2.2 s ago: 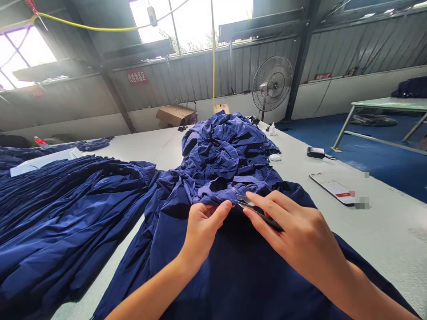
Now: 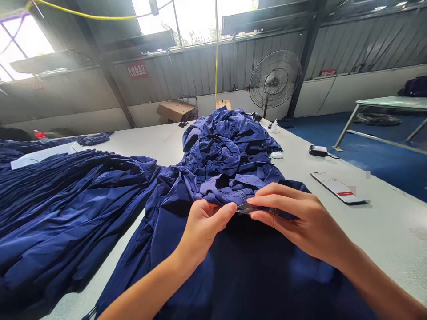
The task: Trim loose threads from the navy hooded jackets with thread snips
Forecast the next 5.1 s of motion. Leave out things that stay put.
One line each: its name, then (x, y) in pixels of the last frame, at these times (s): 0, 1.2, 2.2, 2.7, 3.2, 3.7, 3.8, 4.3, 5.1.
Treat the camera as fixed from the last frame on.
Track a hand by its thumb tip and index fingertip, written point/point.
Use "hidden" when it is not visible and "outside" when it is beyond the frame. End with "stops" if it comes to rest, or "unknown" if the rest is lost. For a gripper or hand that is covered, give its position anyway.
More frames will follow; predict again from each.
black thread snips: (260, 209) (261, 210) (267, 204) (265, 206) (266, 210) (271, 199) (288, 195) (265, 213) (266, 210)
left hand: (236, 202)/(224, 223) (237, 203)/(230, 222) (236, 202)/(230, 221) (235, 199)/(228, 219) (234, 200)/(225, 219) (233, 199)/(227, 216) (232, 198)/(227, 217) (225, 195)/(221, 214) (225, 195)/(227, 211)
right hand: (256, 212)/(248, 205) (255, 214)/(249, 206) (261, 206)/(256, 201) (262, 210)/(254, 202) (261, 213)/(254, 211) (267, 203)/(259, 195) (274, 195)/(266, 190) (262, 206)/(249, 201) (259, 211)/(255, 200)

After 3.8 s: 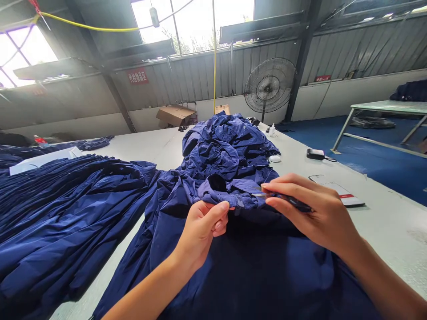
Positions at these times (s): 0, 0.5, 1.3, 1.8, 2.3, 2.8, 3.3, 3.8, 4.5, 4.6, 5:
black thread snips: (284, 198) (263, 216) (263, 213) (262, 214) (262, 214) (267, 214) (264, 212) (267, 210) (273, 207) (278, 209) (271, 209)
navy hooded jacket: (235, 253) (234, 253) (235, 253) (234, 254) (234, 253) (234, 253) (233, 254) (233, 252) (239, 264) (242, 272) (234, 263)
left hand: (230, 201)/(226, 220) (224, 198)/(220, 217) (224, 199)/(225, 214) (224, 199)/(224, 216) (225, 199)/(225, 214) (223, 198)/(221, 215) (223, 199)/(221, 215) (223, 198)/(218, 217) (218, 197)/(216, 182) (218, 199)/(218, 184) (204, 220)/(206, 211)
right hand: (270, 198)/(263, 193) (259, 209)/(247, 204) (256, 214)/(252, 204) (254, 214)/(251, 206) (253, 215)/(249, 208) (257, 215)/(255, 203) (256, 214)/(252, 205) (257, 211)/(252, 207) (264, 208)/(262, 205) (267, 208)/(265, 204) (262, 210)/(263, 202)

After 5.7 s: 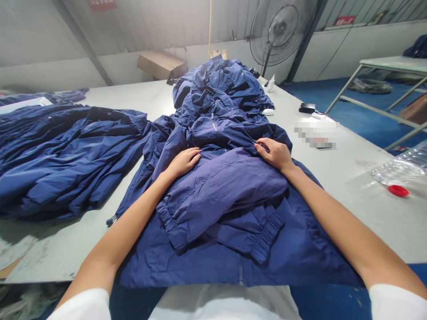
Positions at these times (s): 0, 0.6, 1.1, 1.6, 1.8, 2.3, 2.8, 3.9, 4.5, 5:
black thread snips: (264, 147) (264, 147) (265, 146) (265, 146) (265, 146) (264, 145) (265, 146) (264, 146) (263, 149) (270, 153)
right hand: (255, 146)/(255, 142) (256, 146)/(256, 142) (256, 146)/(256, 143) (256, 146)/(256, 143) (257, 146)/(256, 143) (257, 146)/(256, 143) (257, 146)/(256, 142) (257, 146)/(257, 142) (257, 146)/(256, 144) (262, 156)/(261, 150)

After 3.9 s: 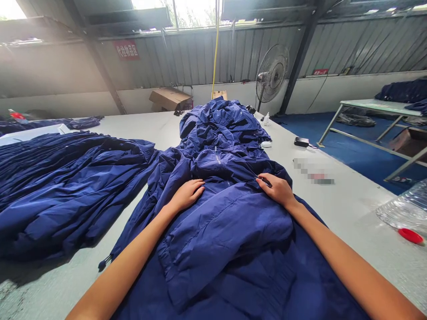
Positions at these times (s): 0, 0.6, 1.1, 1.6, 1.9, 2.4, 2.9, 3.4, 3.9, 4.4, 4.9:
black thread snips: (265, 180) (264, 184) (271, 188) (270, 190) (270, 199) (286, 197) (283, 200) (284, 197) (287, 201) stops
left hand: (204, 188)/(206, 184) (204, 188)/(206, 183) (203, 196)/(207, 189) (218, 235)/(221, 211) (202, 240)/(208, 220) (147, 228)/(146, 211) (143, 226)/(145, 211) stops
right hand: (258, 180)/(257, 176) (257, 181)/(256, 178) (264, 191)/(262, 185) (261, 191)/(264, 187) (265, 204)/(266, 194) (278, 201)/(279, 191) (275, 200)/(275, 191) (277, 200)/(276, 191) (280, 200)/(278, 192) stops

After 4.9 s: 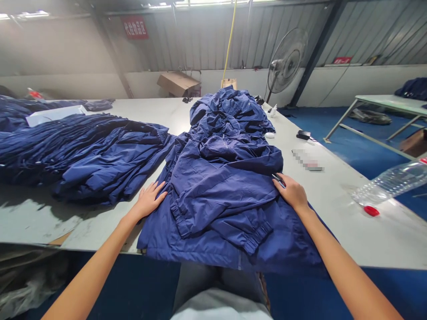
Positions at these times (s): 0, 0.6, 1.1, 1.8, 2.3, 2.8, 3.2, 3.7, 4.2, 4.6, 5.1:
black thread snips: (280, 180) (283, 179) (284, 181) (286, 182) (268, 206) (248, 182) (252, 188) (247, 149) (242, 141) (250, 127) (248, 130)
navy hooded jacket: (223, 190) (223, 190) (223, 190) (223, 190) (227, 195) (227, 190) (228, 194) (225, 194) (226, 186) (226, 176) (227, 177)
left hand: (164, 193)/(164, 183) (164, 193)/(163, 183) (164, 193)/(164, 183) (165, 199)/(167, 191) (188, 211)/(189, 199) (217, 174)/(219, 167) (223, 178)/(221, 173) (226, 168)/(218, 175) (217, 143)/(215, 146) (216, 132)/(214, 143) (219, 137)/(218, 144)
right hand: (274, 179)/(275, 174) (277, 179)/(277, 173) (277, 179)/(277, 173) (279, 182)/(277, 176) (259, 203)/(254, 199) (246, 180)/(243, 173) (248, 188)/(247, 185) (239, 150)/(240, 144) (235, 141)/(237, 145) (244, 128)/(247, 136) (239, 133)/(246, 139)

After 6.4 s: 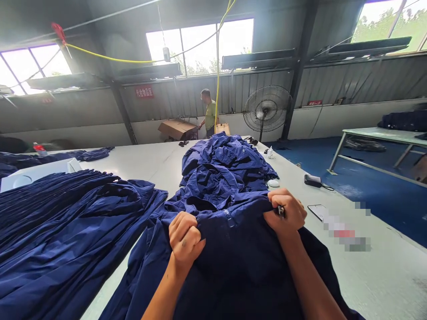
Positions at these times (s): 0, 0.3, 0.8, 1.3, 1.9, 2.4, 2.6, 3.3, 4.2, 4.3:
black thread snips: (281, 211) (279, 214) (261, 195) (248, 200) (230, 209) (226, 211) stops
navy hooded jacket: (234, 265) (234, 262) (227, 255) (229, 270) (225, 299) (224, 309) (223, 304) (228, 287) (229, 305) (230, 307)
left hand: (198, 222)/(193, 246) (200, 224)/(195, 249) (198, 209)/(192, 213) (207, 203)/(200, 217) (212, 212)/(211, 220) (205, 211)/(203, 221) (206, 210)/(202, 220) (205, 211)/(205, 219) (207, 215)/(209, 219) (207, 215)/(209, 219)
right hand: (267, 199)/(271, 207) (266, 201)/(270, 210) (246, 192)/(252, 195) (236, 207)/(241, 214) (219, 208)/(221, 206) (220, 210)/(221, 213) (220, 209)/(221, 215) (215, 211)/(218, 213) (221, 211)/(222, 212) (222, 211)/(223, 212)

